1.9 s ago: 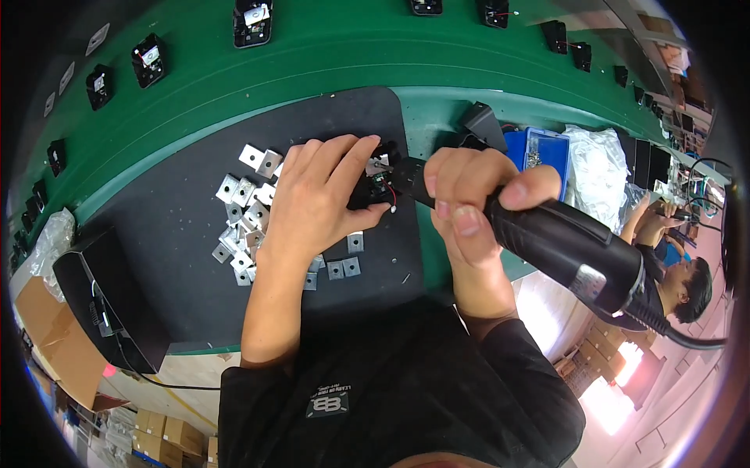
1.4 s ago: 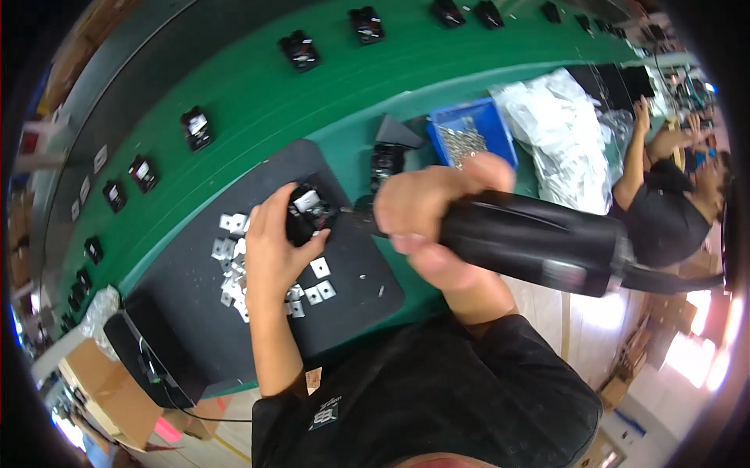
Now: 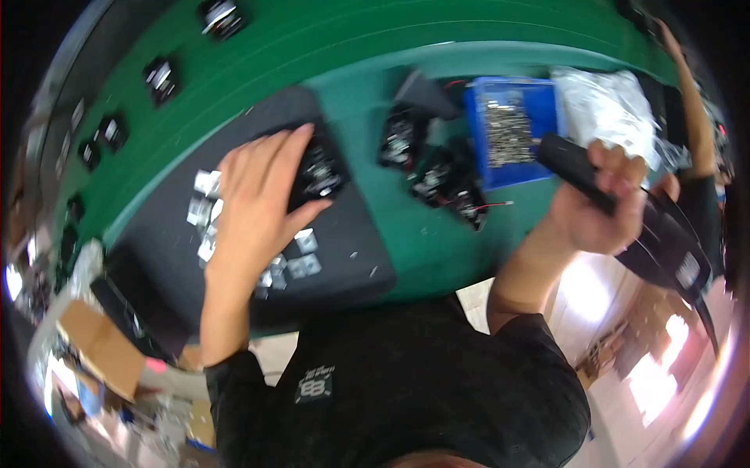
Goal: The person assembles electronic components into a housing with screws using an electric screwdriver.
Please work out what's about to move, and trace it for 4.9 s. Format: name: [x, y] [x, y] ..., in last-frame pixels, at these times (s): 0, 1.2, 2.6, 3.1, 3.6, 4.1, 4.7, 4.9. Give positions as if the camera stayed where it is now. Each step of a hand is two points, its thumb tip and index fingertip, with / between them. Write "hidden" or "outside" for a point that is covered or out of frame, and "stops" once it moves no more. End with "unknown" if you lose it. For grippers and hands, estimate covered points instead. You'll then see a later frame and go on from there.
black electric screwdriver: [627, 211] [616, 226] [576, 299] [569, 298] [519, 220] [462, 172] [460, 168] [458, 166]
black plastic housing: [314, 171] [319, 166] [319, 166] [319, 166] [328, 168] [337, 165] stops
square metal plate with hole: hidden [306, 175] [320, 154] [320, 154] [326, 154] [339, 155] stops
small silver screw: hidden hidden [431, 252] [418, 247] [335, 177] [304, 154] hidden hidden
left hand: [308, 206]/[302, 126] [294, 188]/[289, 178] [424, 244]/[421, 231] [413, 243]/[411, 229] [334, 203]/[314, 129] [345, 194]/[336, 130] stops
right hand: [628, 194]/[669, 173] [632, 235]/[666, 208] [599, 362]/[658, 306] [580, 352]/[654, 294] [494, 243]/[589, 160] [404, 179]/[480, 112] [418, 181]/[492, 114] [423, 179]/[495, 102]

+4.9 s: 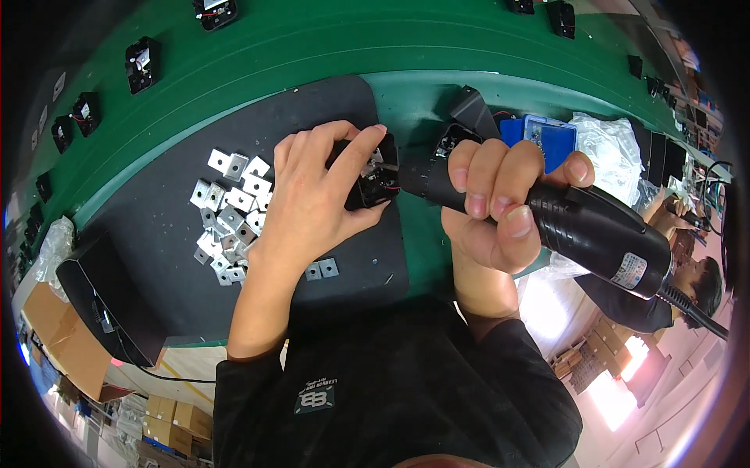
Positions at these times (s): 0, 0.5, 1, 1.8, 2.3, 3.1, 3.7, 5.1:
black electric screwdriver: [539, 216] [538, 203] [558, 183] [542, 226] [535, 235] [540, 243] [528, 233] [546, 308]
right hand: [505, 221]/[579, 168] [511, 241]/[571, 141] [604, 260]/[605, 86] [564, 308]/[592, 176] [552, 330]/[556, 209] [591, 334]/[600, 208] [559, 321]/[567, 209] [530, 390]/[610, 326]

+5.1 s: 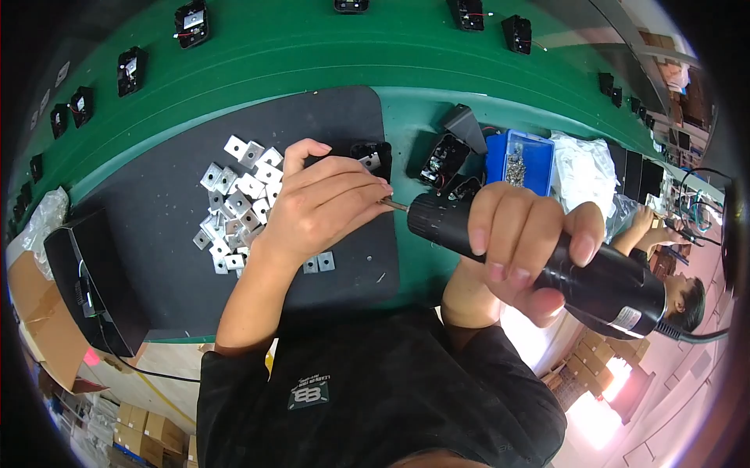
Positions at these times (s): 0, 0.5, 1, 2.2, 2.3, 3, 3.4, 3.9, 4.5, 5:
black electric screwdriver: [539, 255] [524, 214] [519, 211] [614, 260] [609, 227] [603, 207] [617, 261] [600, 263] [599, 267] [592, 256]
black plastic housing: [370, 164] [372, 176] [375, 177] [218, 24] [225, 20] [203, 23] [191, 25] stops
black plastic housing: [350, 5] [350, 5] [350, 5] [350, 5] [350, 5] outside [367, 189] [369, 177] stops
square metal plate with hole: [370, 161] [373, 165] [374, 167] [220, 19] [227, 14] [205, 18] [192, 22] stops
square metal plate with hole: hidden hidden hidden hidden hidden hidden hidden [280, 243] [330, 188] [353, 163]
small silver screw: [384, 200] [377, 162] hidden hidden hidden hidden hidden hidden hidden hidden
small silver screw: hidden hidden hidden hidden hidden hidden hidden hidden [517, 202] [493, 199]
left hand: [378, 209]/[379, 188] [363, 211]/[377, 139] [366, 206]/[383, 144] [227, 43]/outside [229, 32]/outside [271, 15]/outside [310, 214]/[333, 140] [293, 247]/[285, 229] [313, 196]/[307, 188] [339, 165]/[343, 140]
right hand: [536, 336]/[594, 259] [511, 232]/[547, 176] [507, 220]/[545, 171] [618, 264]/[651, 235] [596, 208]/[627, 191] [576, 172]/[607, 172] [614, 261]/[641, 243] [616, 265]/[639, 243] [616, 288]/[643, 257] [609, 286]/[635, 248]

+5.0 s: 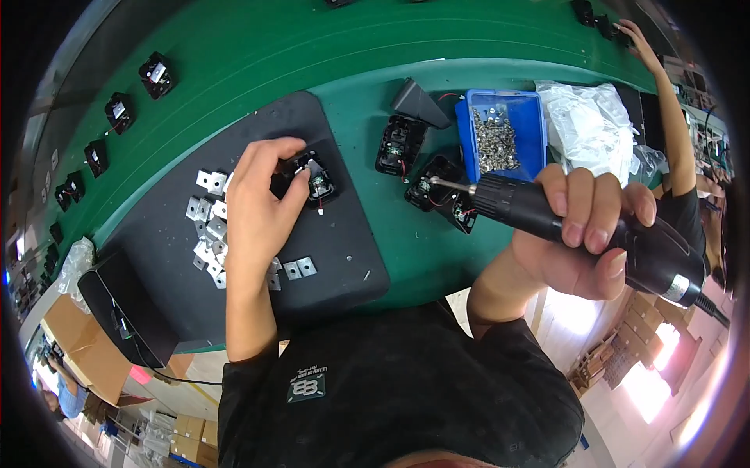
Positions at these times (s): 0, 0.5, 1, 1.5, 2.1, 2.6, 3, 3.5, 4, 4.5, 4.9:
black electric screwdriver: [586, 234] [565, 284] [561, 318] [541, 294] [443, 210] [417, 212] [421, 219] [463, 227] [601, 170] [613, 178] [622, 192]
black plastic housing: [312, 179] [312, 179] [312, 179] [312, 179] [322, 189] [323, 188] [324, 186] [324, 178] [189, 54] stops
black plastic housing: outside outside outside outside outside outside outside outside outside outside [277, 33]
square metal plate with hole: [307, 168] [309, 171] [309, 171] [309, 171] [321, 174] [321, 174] [324, 171] [323, 168] [189, 51] stops
small silver screw: [435, 179] [393, 242] [383, 284] [354, 255] hidden hidden hidden hidden hidden hidden hidden
left hand: [299, 173]/[293, 149] [398, 245]/[389, 225] [381, 277]/[381, 264] [354, 258]/[314, 190] [329, 214]/[316, 151] [331, 212]/[318, 151] [330, 212]/[318, 150] [329, 202]/[316, 145] [208, 70]/[194, 15] [252, 26]/outside [265, 58]/outside
right hand: [614, 275]/[649, 217] [594, 356]/[647, 290] [590, 393]/[644, 341] [563, 370]/[623, 316] [385, 217]/[439, 166] [394, 235]/[432, 169] [366, 230]/[416, 197] [388, 234]/[426, 180] [577, 132]/[614, 128] [577, 135]/[612, 130] [597, 169]/[618, 144]

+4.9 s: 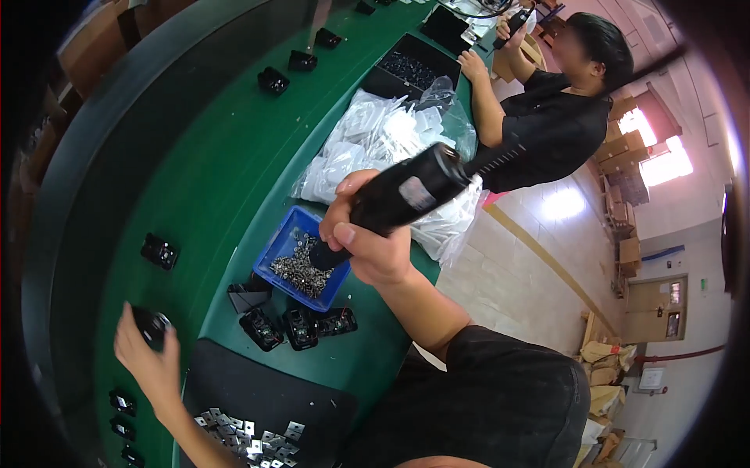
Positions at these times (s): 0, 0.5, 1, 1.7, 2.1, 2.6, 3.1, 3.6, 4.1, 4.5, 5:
black electric screwdriver: [381, 208] [350, 222] [347, 222] [378, 211] [374, 251] [332, 286] [338, 368] [355, 388] [351, 384] [316, 401] [252, 393]
black plastic housing: [151, 328] [242, 394] [238, 386] [238, 386] [238, 386] [238, 386] [238, 386] [238, 386] [238, 386] [238, 386] [247, 380]
square metal plate with hole: hidden hidden hidden [268, 427] [244, 406] [242, 382] [233, 385] [233, 385] [233, 385] [233, 385] [240, 376]
small silver screw: hidden hidden hidden hidden [299, 309] [272, 341] [271, 410] [296, 419] [292, 418] [279, 415] [215, 414]
left hand: [162, 334]/[124, 305] [263, 410]/[222, 400] [304, 436]/[288, 428] [271, 432]/[262, 429] [247, 410]/[235, 410] [240, 385]/[217, 381] [317, 401]/[278, 398] [317, 399]/[303, 397] [313, 401]/[300, 400] [308, 398]/[288, 396] [271, 391]/[220, 371]
right hand: [335, 235]/[341, 184] [314, 268]/[304, 220] [314, 270]/[302, 223] [360, 218]/[346, 168] [389, 243]/[360, 185] [362, 296]/[328, 236] [388, 395]/[356, 341] [408, 407]/[373, 369] [398, 404]/[366, 356] [355, 424]/[320, 391] [256, 405]/[230, 359]

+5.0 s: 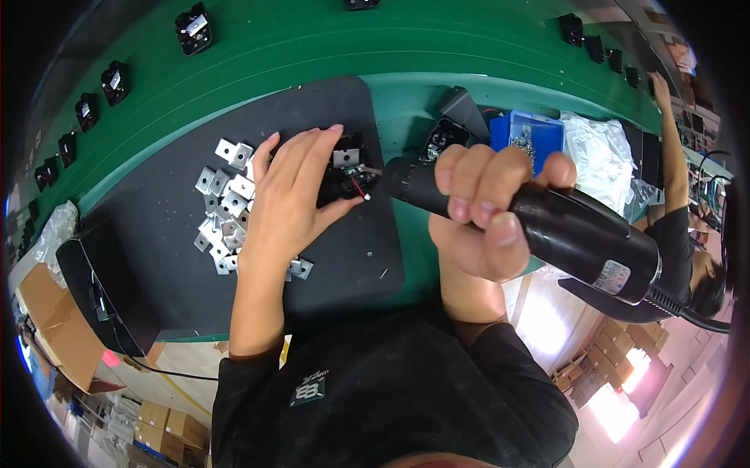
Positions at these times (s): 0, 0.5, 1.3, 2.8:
black electric screwdriver: [527, 222] [502, 204] [541, 272] [620, 229]
black plastic housing: [346, 168] [353, 175] [350, 168] [253, 15]
black plastic housing: [361, 4] [361, 4] [361, 4] [350, 183]
square metal plate with hole: [346, 157] [351, 165] [348, 160] [255, 13]
small silver screw: [360, 168] [341, 158] hidden hidden
left hand: [341, 202]/[337, 130] [350, 205]/[350, 140] [350, 196]/[345, 130] [320, 218]/[337, 146]
right hand: [496, 233]/[567, 173] [476, 220]/[533, 160] [470, 285]/[566, 234] [615, 206]/[646, 190]

